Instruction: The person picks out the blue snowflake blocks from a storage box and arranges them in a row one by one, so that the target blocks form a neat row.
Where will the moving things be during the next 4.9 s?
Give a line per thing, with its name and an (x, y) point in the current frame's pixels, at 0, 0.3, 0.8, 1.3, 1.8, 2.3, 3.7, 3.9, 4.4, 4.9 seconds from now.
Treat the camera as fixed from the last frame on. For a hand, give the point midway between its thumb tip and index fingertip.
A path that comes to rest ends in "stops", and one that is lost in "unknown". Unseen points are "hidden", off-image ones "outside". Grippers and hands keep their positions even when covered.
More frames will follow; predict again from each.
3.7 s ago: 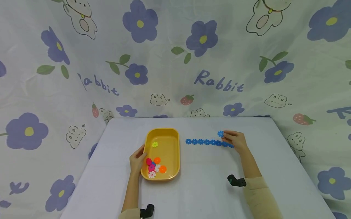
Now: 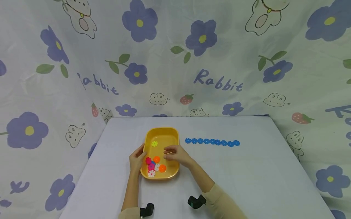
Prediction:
blue snowflake block: (152, 163) (152, 163) hidden hidden hidden hidden (162, 142) stops
pink snowflake block: (148, 161) (148, 161) (147, 160) (147, 160) (151, 144) stops
pink snowflake block: (151, 167) (151, 167) hidden hidden hidden hidden (163, 144) (163, 144) (160, 145) (157, 146)
white snowflake block: (151, 173) (151, 173) (146, 172) (147, 163) (149, 152) (151, 157) stops
white snowflake block: (157, 167) (157, 167) hidden hidden hidden (157, 145) (153, 149) stops
orange snowflake block: (162, 168) (162, 168) hidden hidden hidden hidden (162, 148) (162, 149) (161, 153) (159, 158)
right hand: (160, 155) (153, 164) (142, 171) (140, 166) (147, 151) (155, 146) (156, 152) (159, 146) (156, 147) (159, 144)

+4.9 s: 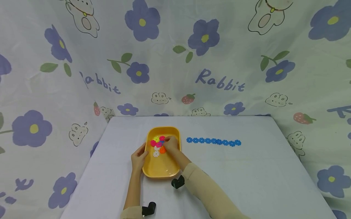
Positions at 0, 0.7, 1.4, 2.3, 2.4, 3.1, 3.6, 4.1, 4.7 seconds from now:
pink snowflake block: (159, 145) (154, 147) (152, 150) (153, 147) (155, 144) (167, 138) (165, 136) (166, 139) (166, 139)
right hand: (160, 143) (156, 143) (147, 150) (151, 147) (153, 144) (165, 137) (161, 139) (148, 146) (144, 145)

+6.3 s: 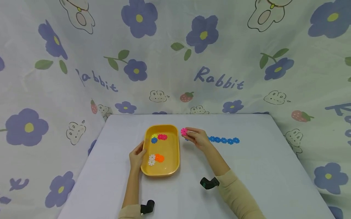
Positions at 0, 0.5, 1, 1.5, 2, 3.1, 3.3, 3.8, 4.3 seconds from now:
blue snowflake block: (154, 141) (154, 141) (154, 141) (151, 136) (156, 135) (148, 145) (147, 144) (149, 143) (162, 134)
pink snowflake block: (184, 131) (163, 142) (155, 146) stops
right hand: (183, 131) (160, 140) (153, 143) (148, 140) (154, 137) (142, 142) (142, 142) (147, 141) (161, 133)

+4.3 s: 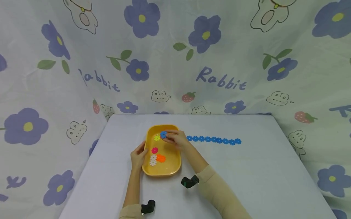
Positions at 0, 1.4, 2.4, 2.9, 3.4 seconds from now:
blue snowflake block: (163, 134) (229, 138) (247, 143) (245, 141) (244, 142)
left hand: (142, 146) (143, 137) stops
right hand: (162, 133) (230, 138) (250, 143) stops

